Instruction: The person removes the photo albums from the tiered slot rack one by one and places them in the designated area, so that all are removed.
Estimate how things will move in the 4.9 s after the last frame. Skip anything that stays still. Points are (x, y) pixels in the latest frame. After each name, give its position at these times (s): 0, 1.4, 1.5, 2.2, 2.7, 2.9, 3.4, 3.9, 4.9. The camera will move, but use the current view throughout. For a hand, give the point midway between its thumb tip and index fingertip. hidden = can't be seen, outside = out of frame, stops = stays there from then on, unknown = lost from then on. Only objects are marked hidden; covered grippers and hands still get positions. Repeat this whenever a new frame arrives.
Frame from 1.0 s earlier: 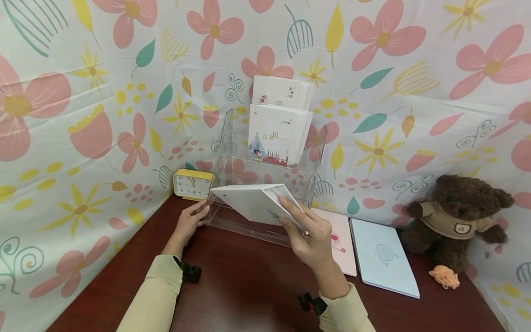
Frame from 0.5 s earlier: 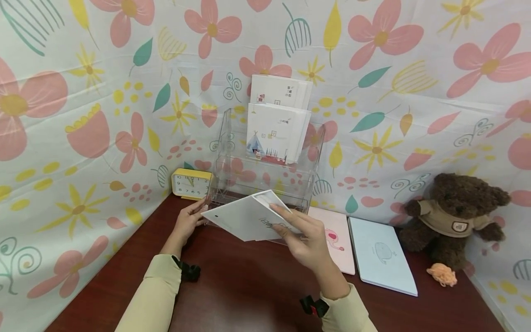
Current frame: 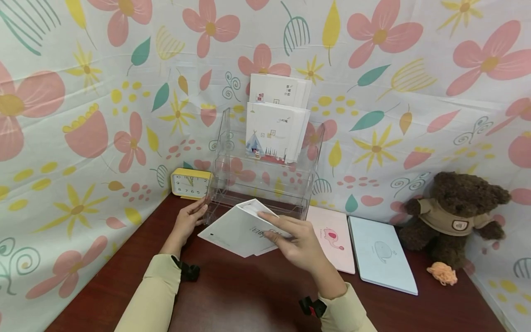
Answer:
stack of white albums with black lettering: (242, 230) (246, 244) (246, 246) (241, 274) (238, 275) stops
right hand: (270, 226) (269, 229) (270, 227) (265, 241) (262, 244) stops

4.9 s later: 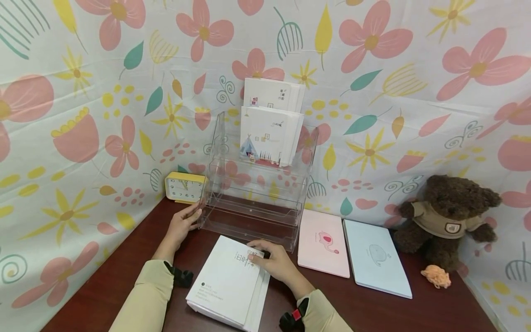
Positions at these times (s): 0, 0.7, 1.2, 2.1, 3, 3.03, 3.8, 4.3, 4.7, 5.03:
stack of albums with blue tent cover: (270, 137) (270, 137) (270, 137) (270, 137) (267, 138) (267, 138) (266, 143) (257, 149) (258, 162) (260, 162)
right hand: (256, 250) (256, 249) (256, 228) (275, 163) (279, 124) (279, 125) (276, 130) (261, 149) (266, 164) (265, 170)

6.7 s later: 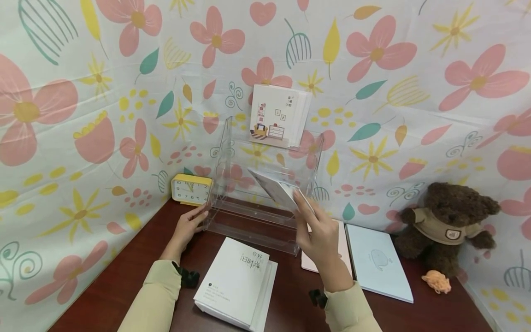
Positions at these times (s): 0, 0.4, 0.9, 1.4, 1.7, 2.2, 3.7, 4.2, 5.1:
stack of albums with blue tent cover: (280, 192) (283, 204) (297, 226) (313, 250) (317, 258) (316, 265) (297, 296) stops
right hand: (304, 203) (310, 213) (327, 228) (339, 241) (343, 244) (345, 243) (315, 266) stops

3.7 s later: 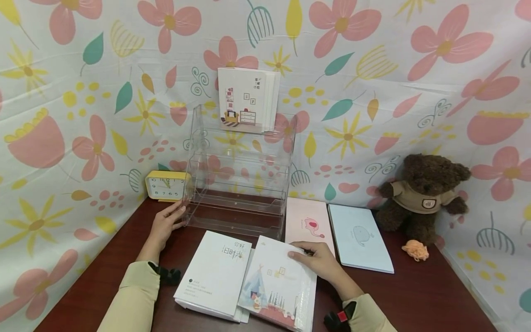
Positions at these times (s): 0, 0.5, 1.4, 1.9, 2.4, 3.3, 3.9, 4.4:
right hand: (297, 251) (295, 251) (293, 250) (292, 250) (291, 252) (290, 254) (289, 224) (282, 147)

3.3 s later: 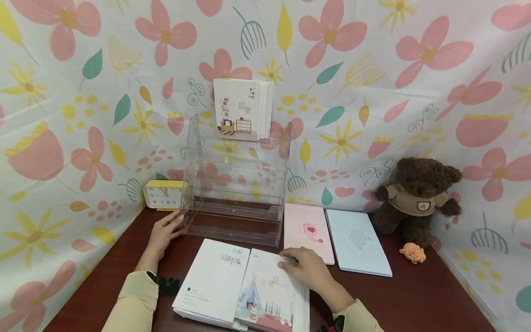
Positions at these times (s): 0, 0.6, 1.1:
right hand: (288, 259) (285, 228) (276, 153)

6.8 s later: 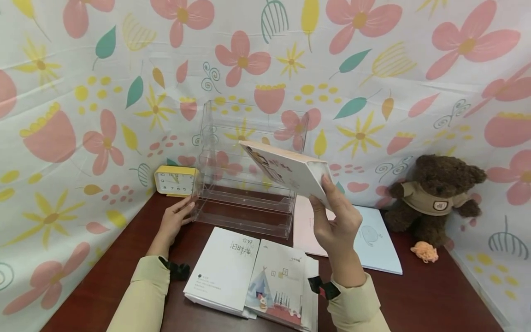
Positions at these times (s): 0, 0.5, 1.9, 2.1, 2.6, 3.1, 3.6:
stack of albums with illustrated room cover: (286, 172) (299, 189) (352, 297) (352, 297) stops
right hand: (325, 186) (335, 199) (368, 266) (368, 266) (364, 264) stops

